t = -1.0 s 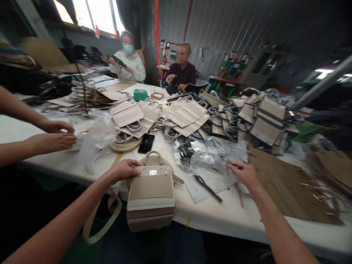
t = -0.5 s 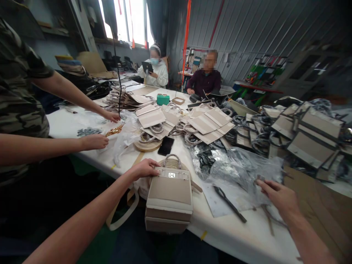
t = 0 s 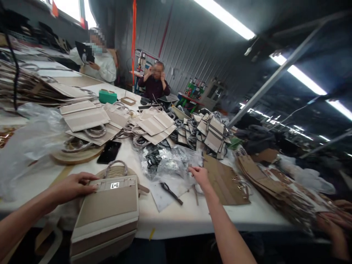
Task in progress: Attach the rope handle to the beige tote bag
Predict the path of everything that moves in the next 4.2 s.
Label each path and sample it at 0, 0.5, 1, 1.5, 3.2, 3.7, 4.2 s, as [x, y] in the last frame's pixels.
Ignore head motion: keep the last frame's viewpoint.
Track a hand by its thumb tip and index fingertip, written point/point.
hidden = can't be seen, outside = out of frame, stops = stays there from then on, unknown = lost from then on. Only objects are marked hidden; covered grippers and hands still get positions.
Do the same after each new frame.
beige tote bag: [107, 213] [105, 209] [115, 190] [108, 202] [112, 176] [111, 192] [109, 214]

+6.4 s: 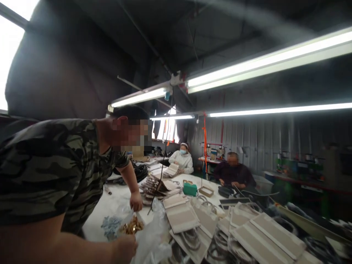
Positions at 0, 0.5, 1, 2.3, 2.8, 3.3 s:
left hand: outside/[184, 249] outside outside outside outside outside

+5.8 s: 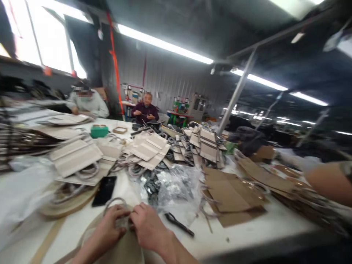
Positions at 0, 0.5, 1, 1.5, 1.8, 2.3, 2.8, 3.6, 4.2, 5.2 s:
beige tote bag: [122, 247] [114, 230] [116, 226] [116, 226] [116, 226] [116, 227] [115, 229] [114, 239] [109, 248] outside

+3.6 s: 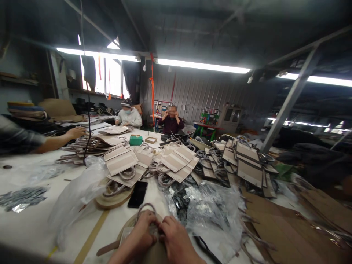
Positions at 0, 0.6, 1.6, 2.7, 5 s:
beige tote bag: [147, 248] [143, 256] outside outside [139, 238]
left hand: [150, 243]/[157, 228] [155, 245]/[160, 230] [155, 241]/[160, 230] [155, 244]/[161, 232] [159, 242]/[159, 227]
right hand: [166, 241]/[158, 235] [166, 238]/[157, 238] [161, 233]/[157, 232] [163, 241]/[157, 234] unknown

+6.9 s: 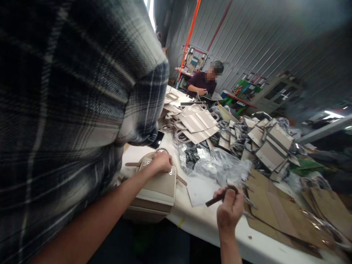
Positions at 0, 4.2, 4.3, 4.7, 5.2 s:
black metal hand tool: [221, 196] [183, 166] [182, 167] [179, 167] [179, 166]
right hand: [225, 189]/[222, 185] [182, 151]/[180, 167] [181, 151]/[179, 166] [178, 153]/[176, 168] [184, 145]/[187, 158]

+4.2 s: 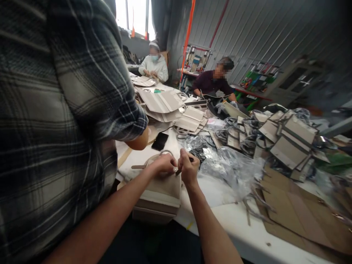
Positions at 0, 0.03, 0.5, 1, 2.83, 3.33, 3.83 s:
right hand: [183, 150]/[182, 166] [183, 150]/[182, 166] [179, 152]/[178, 168] [186, 143]/[191, 157] [176, 148]/[177, 162] [180, 150]/[180, 165] [178, 151]/[179, 166]

